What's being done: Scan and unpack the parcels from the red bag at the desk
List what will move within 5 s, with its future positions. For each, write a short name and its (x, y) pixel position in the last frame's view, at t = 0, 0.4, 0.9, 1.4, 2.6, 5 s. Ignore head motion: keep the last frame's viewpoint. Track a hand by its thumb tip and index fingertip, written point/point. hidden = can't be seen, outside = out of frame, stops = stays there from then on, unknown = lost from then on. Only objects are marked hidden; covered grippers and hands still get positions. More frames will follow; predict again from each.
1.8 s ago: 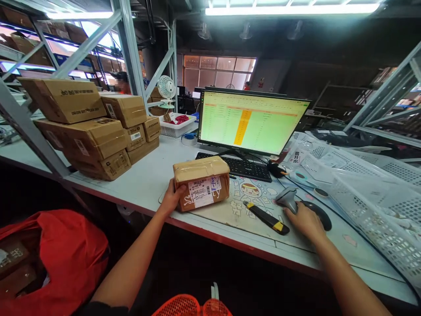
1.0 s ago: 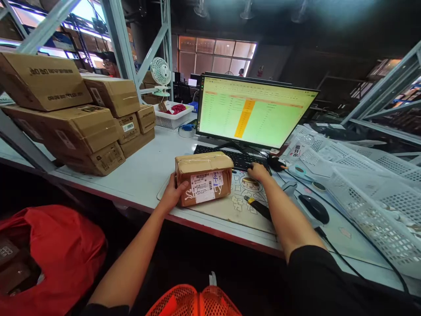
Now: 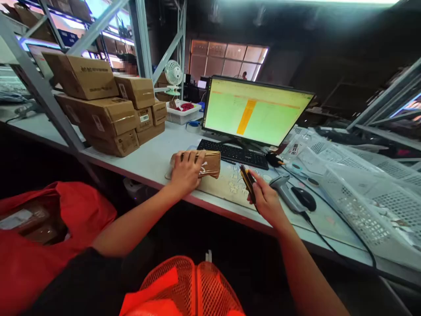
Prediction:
small taped cardboard box with shipping label: (201, 163) (202, 167) (200, 152) (211, 173) (211, 169) (213, 167)
black and yellow utility knife: (249, 184) (225, 174) (253, 186) (256, 181) (252, 216) hidden
left hand: (196, 174)/(203, 152) (197, 179)/(205, 155) (194, 169)/(187, 145) (199, 180)/(194, 167) (198, 183)/(188, 162) (209, 167)/(208, 154)
right hand: (252, 183)/(247, 172) (229, 180)/(223, 165) (247, 190)/(248, 174) (251, 173)/(248, 162) (252, 212)/(243, 204) (261, 193)/(243, 177)

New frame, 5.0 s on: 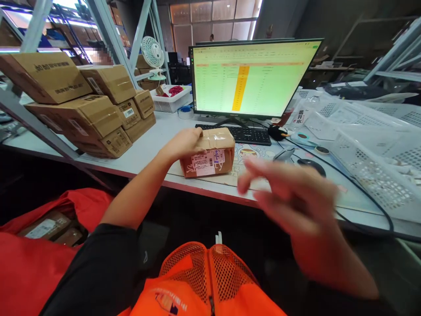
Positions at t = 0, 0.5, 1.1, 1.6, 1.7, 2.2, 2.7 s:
small taped cardboard box with shipping label: (208, 153) (213, 150) (210, 153) (213, 158) (213, 157) (210, 154) (232, 188)
white and pink beauty product box: hidden (210, 142) (210, 142) (212, 152) (211, 151) (200, 149) hidden
left hand: (203, 153)/(201, 139) (201, 151)/(209, 153) (197, 174)/(205, 170) (202, 163)/(208, 142) (203, 164)/(208, 143) (201, 157)/(199, 142) (214, 181)/(208, 180)
right hand: (251, 178)/(231, 161) (220, 134)/(216, 132) (217, 122)/(225, 131) (214, 128)/(224, 137) (214, 128)/(222, 136) (267, 147)/(258, 141) (259, 187)/(273, 157)

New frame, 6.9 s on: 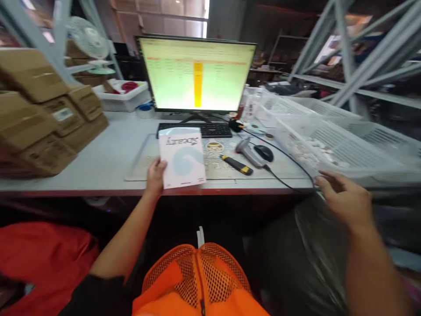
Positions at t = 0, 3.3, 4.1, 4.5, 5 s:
grey handheld barcode scanner: (249, 153) (244, 125) (237, 143) (244, 150) (244, 150)
white and pink beauty product box: (182, 157) (168, 156) (158, 156) stops
left hand: (165, 161)/(164, 160) (162, 143)/(195, 147) (142, 160)/(142, 155) (143, 161)/(146, 159) (144, 165)/(147, 162)
right hand: (312, 175)/(310, 174) (236, 151)/(232, 141) (233, 143)/(240, 136) (203, 138)/(207, 135) (166, 167)/(162, 145)

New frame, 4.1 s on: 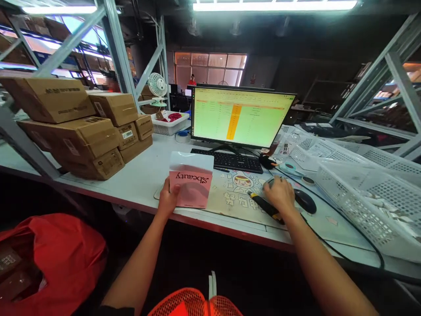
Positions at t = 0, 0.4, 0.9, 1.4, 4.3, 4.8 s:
grey handheld barcode scanner: (271, 183) (279, 194) stops
white and pink beauty product box: (191, 181) (191, 181) (192, 185) (420, 315) hidden hidden
left hand: (178, 182)/(176, 176) (179, 184)/(179, 180) (180, 188)/(179, 184) (183, 272)/(182, 275) unknown
right hand: (267, 182)/(274, 176) (232, 169)/(236, 167) (198, 195)/(198, 173) outside unknown

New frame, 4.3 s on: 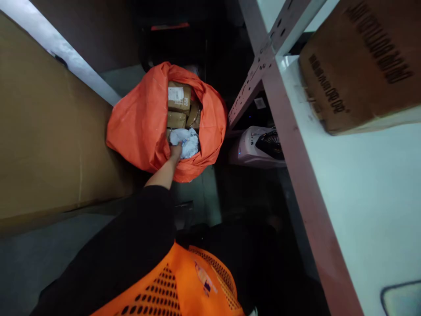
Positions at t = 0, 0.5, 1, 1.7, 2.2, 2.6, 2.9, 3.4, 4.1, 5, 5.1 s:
crumpled grey-white plastic mailer: hidden (332, 136) outside outside outside hidden outside outside outside outside outside

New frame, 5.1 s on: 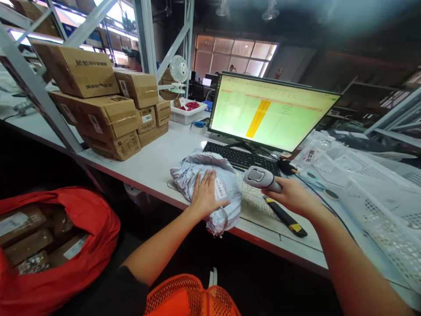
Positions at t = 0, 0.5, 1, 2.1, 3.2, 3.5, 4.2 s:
grey handheld barcode scanner: (261, 179) (294, 193) (299, 194) stops
black and yellow utility knife: (285, 217) (285, 217) (285, 217) (283, 195) (275, 200) (259, 186) (268, 187)
crumpled grey-white plastic mailer: (209, 189) (207, 188) hidden (208, 172) (212, 189) stops
right hand: (264, 190)/(265, 190) (290, 191)/(301, 193) (258, 172)/(261, 169) (287, 199)/(280, 189) (276, 202)/(271, 194) (256, 185)/(248, 182) (271, 188)/(266, 186)

